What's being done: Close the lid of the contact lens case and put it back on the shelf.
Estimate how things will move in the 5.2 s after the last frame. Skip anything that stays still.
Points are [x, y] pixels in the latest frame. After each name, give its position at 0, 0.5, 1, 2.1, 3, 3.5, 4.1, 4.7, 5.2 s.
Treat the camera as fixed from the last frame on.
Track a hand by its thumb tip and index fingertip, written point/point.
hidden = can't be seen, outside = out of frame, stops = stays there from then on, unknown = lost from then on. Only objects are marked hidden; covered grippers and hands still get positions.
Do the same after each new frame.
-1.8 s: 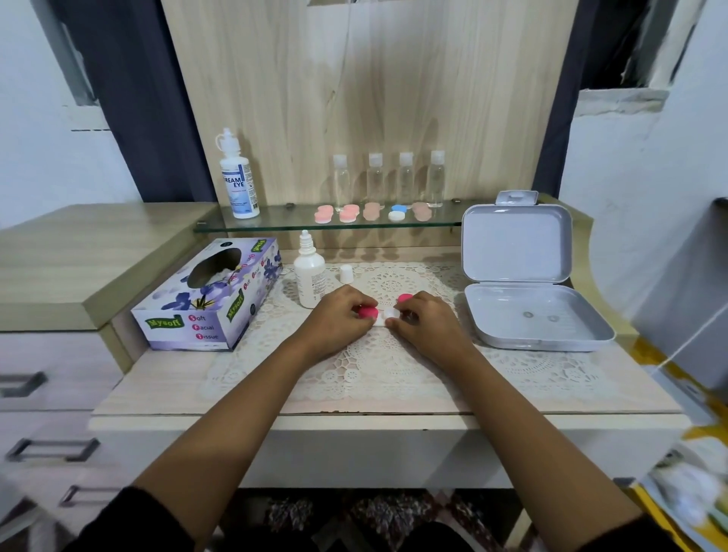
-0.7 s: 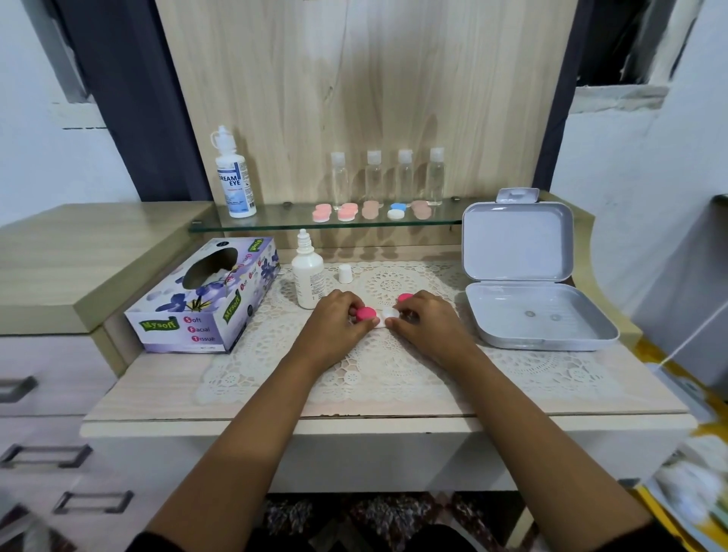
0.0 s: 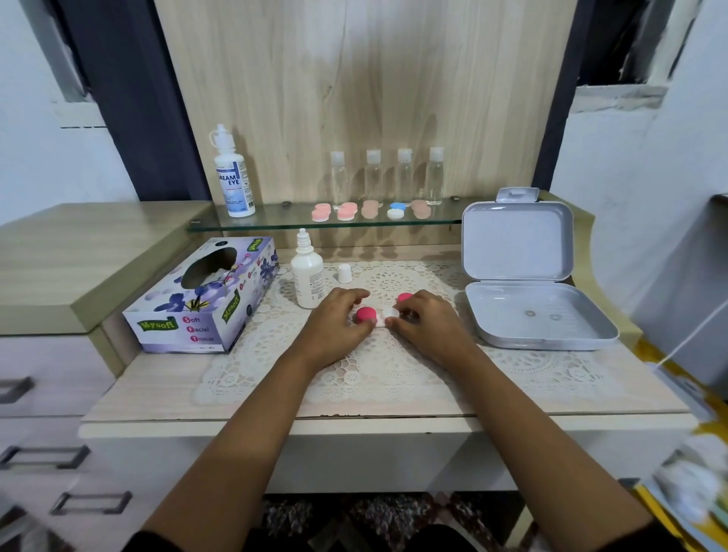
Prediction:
bright pink lens case lid: [405, 298] [405, 298] [405, 298] [405, 300] [399, 303] [390, 312] stops
left hand: [372, 317]/[370, 290] [369, 315]/[372, 284] [367, 316]/[372, 285] [372, 311]/[366, 303] stops
right hand: [387, 314]/[393, 306] [387, 315]/[393, 307] [387, 315]/[393, 309] [418, 295]/[408, 291] [396, 300]/[392, 291] [384, 318]/[385, 307] stops

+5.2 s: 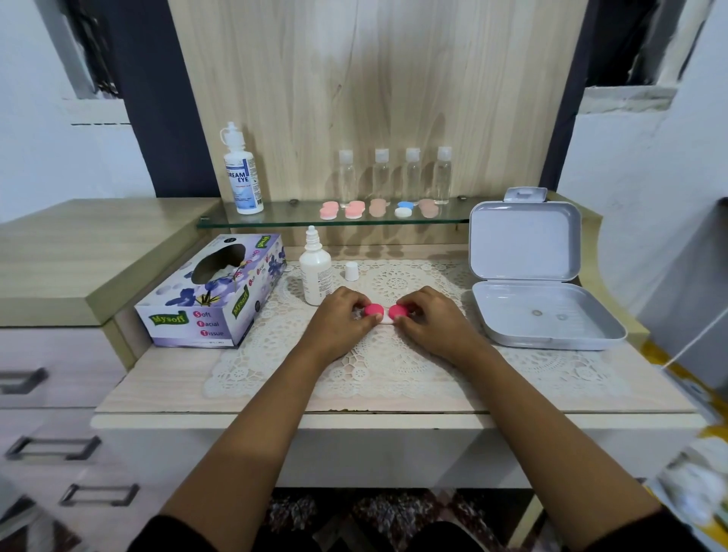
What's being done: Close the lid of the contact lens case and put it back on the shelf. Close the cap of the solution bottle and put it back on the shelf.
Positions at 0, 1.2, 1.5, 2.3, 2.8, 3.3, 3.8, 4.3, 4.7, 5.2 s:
white contact lens case base: [386, 316] [384, 316] [396, 302] [454, 199] [451, 209] stops
bright pink lens case lid: [373, 310] [371, 310] [385, 292] [450, 191] [450, 202] stops
bright pink lens case lid: [398, 311] [396, 310] [408, 300] [461, 199] [456, 209] stops
left hand: [380, 310]/[371, 302] [380, 310]/[371, 302] [386, 314]/[372, 288] [385, 314]/[374, 295] [384, 313]/[375, 293] [384, 313]/[375, 295] [371, 299]/[370, 305] [332, 264]/[298, 245] [337, 278]/[312, 260] [335, 278]/[315, 262]
right hand: [393, 312]/[396, 304] [393, 316]/[394, 303] [405, 300]/[409, 295] [458, 197]/[473, 201] [452, 207]/[472, 207] [431, 220]/[446, 215] [392, 311]/[395, 318] [392, 310]/[394, 319] [392, 306]/[393, 313] [348, 267]/[351, 252]

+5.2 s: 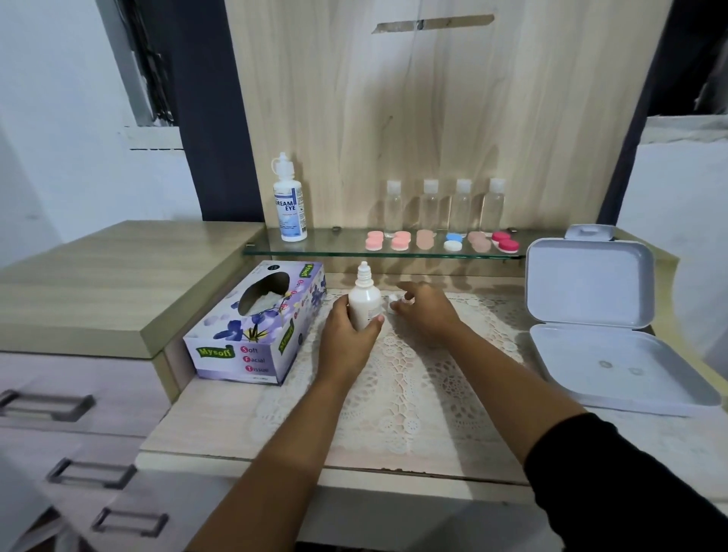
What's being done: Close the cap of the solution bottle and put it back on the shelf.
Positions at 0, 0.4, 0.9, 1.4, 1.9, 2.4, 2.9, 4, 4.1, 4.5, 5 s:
small white solution bottle: [365, 305] [368, 306] [369, 307] [371, 306] [371, 307] [372, 307] [372, 307] [373, 305] [371, 302] [360, 272] [339, 205]
small white bottle cap: [395, 300] [395, 284] [372, 259] [371, 267] [371, 267] [371, 268] [372, 272] [372, 270] [370, 267] [358, 236] [339, 169]
left hand: [381, 313]/[359, 295] [384, 315]/[363, 296] [387, 315]/[368, 298] [388, 315]/[370, 300] [389, 315]/[371, 299] [388, 315]/[371, 300] [387, 317]/[366, 296] [390, 316]/[363, 298] [388, 314]/[363, 297] [374, 284]/[352, 267] [351, 213]/[327, 204]
right hand: [392, 300]/[395, 283] [388, 286]/[390, 281] [367, 260]/[361, 242] [349, 267]/[377, 263] [352, 270]/[376, 263] [357, 272]/[375, 260] [418, 324]/[418, 311] [433, 334]/[433, 331] stops

